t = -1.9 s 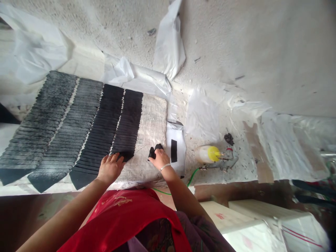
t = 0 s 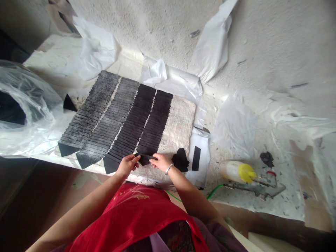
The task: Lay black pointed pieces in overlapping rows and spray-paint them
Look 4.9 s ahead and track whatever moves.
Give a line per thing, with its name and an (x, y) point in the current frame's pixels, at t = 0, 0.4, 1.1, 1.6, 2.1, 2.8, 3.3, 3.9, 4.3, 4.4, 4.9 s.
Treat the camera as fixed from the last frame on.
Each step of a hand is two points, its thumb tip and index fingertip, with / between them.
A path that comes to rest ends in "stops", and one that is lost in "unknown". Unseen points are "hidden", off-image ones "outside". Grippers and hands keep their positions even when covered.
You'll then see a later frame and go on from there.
black pointed piece: hidden hidden hidden hidden hidden hidden (184, 157) (176, 168) (160, 172) (158, 172) (145, 164)
left hand: (141, 157)/(139, 160) (139, 154)/(137, 160) (139, 154)/(136, 158) (139, 153)/(136, 158) (140, 154)/(138, 154) (147, 167)/(150, 160) (154, 170)/(155, 163) (171, 174)/(169, 172) (160, 174)/(156, 168) (156, 175)/(154, 167) (139, 161)/(139, 163)
right hand: (150, 160)/(152, 162) (152, 156)/(154, 162) (153, 156)/(154, 159) (153, 156)/(154, 160) (152, 157)/(157, 160) (157, 163)/(160, 168) (181, 162)/(181, 162) (173, 170)/(174, 171) (160, 167)/(161, 167) (160, 164)/(159, 160) (152, 161)/(152, 166)

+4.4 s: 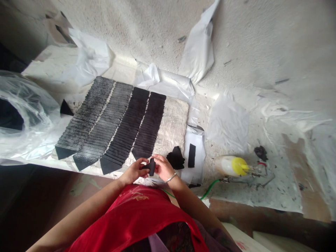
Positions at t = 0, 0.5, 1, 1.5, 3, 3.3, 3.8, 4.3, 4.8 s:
black pointed piece: (151, 167) (140, 160) (139, 157) (139, 157) (139, 158) hidden hidden hidden hidden
black pointed piece: hidden hidden hidden hidden (150, 171) (141, 166) (138, 160) stops
left hand: (151, 170)/(149, 164) (135, 159)/(135, 162) (134, 154)/(132, 158) (134, 155)/(131, 157) (151, 171)/(150, 173) (140, 165)/(138, 166) (133, 159)/(130, 165) stops
right hand: (154, 160)/(154, 157) (147, 159)/(148, 164) (146, 158)/(148, 162) (145, 159)/(149, 161) (154, 166)/(156, 159) (149, 163)/(147, 164) (146, 159)/(147, 161) stops

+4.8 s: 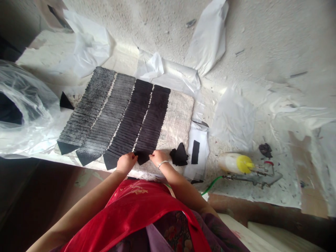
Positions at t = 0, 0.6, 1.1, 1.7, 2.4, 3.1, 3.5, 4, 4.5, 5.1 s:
black pointed piece: hidden hidden (187, 152) (160, 171) (140, 162) (144, 161) (146, 163) (146, 163) (146, 163) hidden
black pointed piece: hidden hidden hidden hidden hidden hidden (184, 152) (175, 162) (154, 173) (139, 165)
left hand: (137, 157)/(134, 160) (139, 162)/(145, 157) (149, 164)/(150, 158) (157, 171)/(154, 176) (136, 158)/(134, 165) (139, 161)/(141, 158) (142, 163)/(144, 160) (166, 174)/(164, 163) (152, 177)/(149, 175) (135, 162)/(135, 163)
right hand: (150, 155)/(153, 157) (161, 158)/(164, 160) (181, 157)/(181, 158) (161, 164)/(164, 159) (149, 159)/(151, 161) (152, 159)/(156, 158) (180, 158)/(180, 156) (175, 164)/(176, 165) (156, 171)/(156, 165) (145, 165)/(146, 165)

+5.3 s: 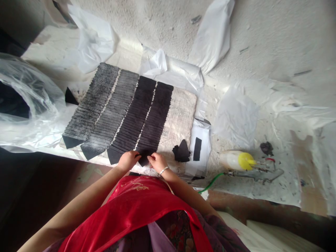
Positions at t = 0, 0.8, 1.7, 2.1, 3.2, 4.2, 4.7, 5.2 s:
black pointed piece: hidden hidden (186, 149) (162, 170) (142, 161) (142, 159) (142, 159) hidden
black pointed piece: hidden hidden hidden hidden hidden (174, 155) (152, 171) (142, 163)
left hand: (140, 156)/(139, 157) (138, 154)/(135, 154) (165, 168)/(163, 163) (163, 170)/(161, 174) (137, 158)/(134, 162) (164, 169)/(161, 160) (151, 171)/(147, 171) (135, 161)/(133, 157)
right hand: (148, 157)/(149, 160) (152, 158)/(153, 160) (184, 154)/(183, 156) (166, 167)/(166, 159) (150, 158)/(152, 161) (180, 158)/(179, 159) (154, 170)/(155, 168) (150, 162)/(151, 158)

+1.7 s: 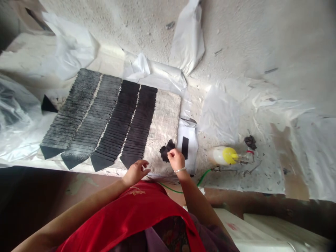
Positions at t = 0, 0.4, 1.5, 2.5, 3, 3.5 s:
black pointed piece: (169, 148) (144, 171) (127, 164) (126, 162) (126, 162) hidden
black pointed piece: hidden hidden hidden (160, 155) (138, 173) (129, 166)
left hand: (150, 169)/(149, 164) (147, 171)/(146, 175) (123, 162)/(120, 166) (147, 170)/(146, 161) (135, 173)/(132, 174) (120, 165)/(118, 161)
right hand: (169, 153)/(169, 155) (150, 168)/(150, 160) (136, 161)/(139, 163) (164, 157)/(163, 158) (138, 172)/(139, 170) (136, 165)/(137, 160)

